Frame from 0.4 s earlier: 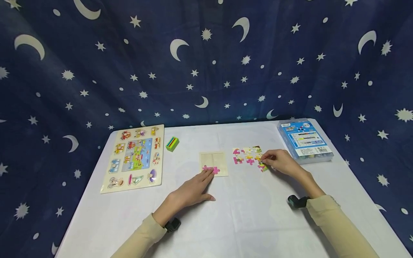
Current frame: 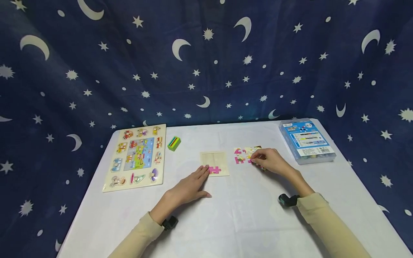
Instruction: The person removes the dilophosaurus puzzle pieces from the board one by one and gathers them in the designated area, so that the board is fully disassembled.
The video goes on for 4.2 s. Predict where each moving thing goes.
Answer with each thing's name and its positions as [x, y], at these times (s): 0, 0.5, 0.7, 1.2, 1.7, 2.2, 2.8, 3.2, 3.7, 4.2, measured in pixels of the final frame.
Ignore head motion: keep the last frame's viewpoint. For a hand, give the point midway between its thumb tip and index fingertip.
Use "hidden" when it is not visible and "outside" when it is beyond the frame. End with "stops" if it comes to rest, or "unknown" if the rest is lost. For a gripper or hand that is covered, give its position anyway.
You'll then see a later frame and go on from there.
pink jigsaw piece: [216, 170] [216, 170] [216, 170] [216, 170] [214, 170] [221, 169] [244, 169] [251, 168] stops
right hand: [254, 161] [232, 163] [226, 164] [219, 170] [219, 169] [228, 166] [251, 166] [256, 166] [258, 165] [252, 163]

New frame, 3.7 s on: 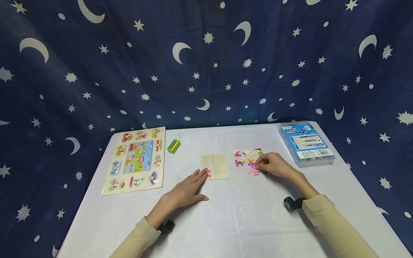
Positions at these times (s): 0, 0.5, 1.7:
right hand: [258, 167] [252, 166] [211, 170]

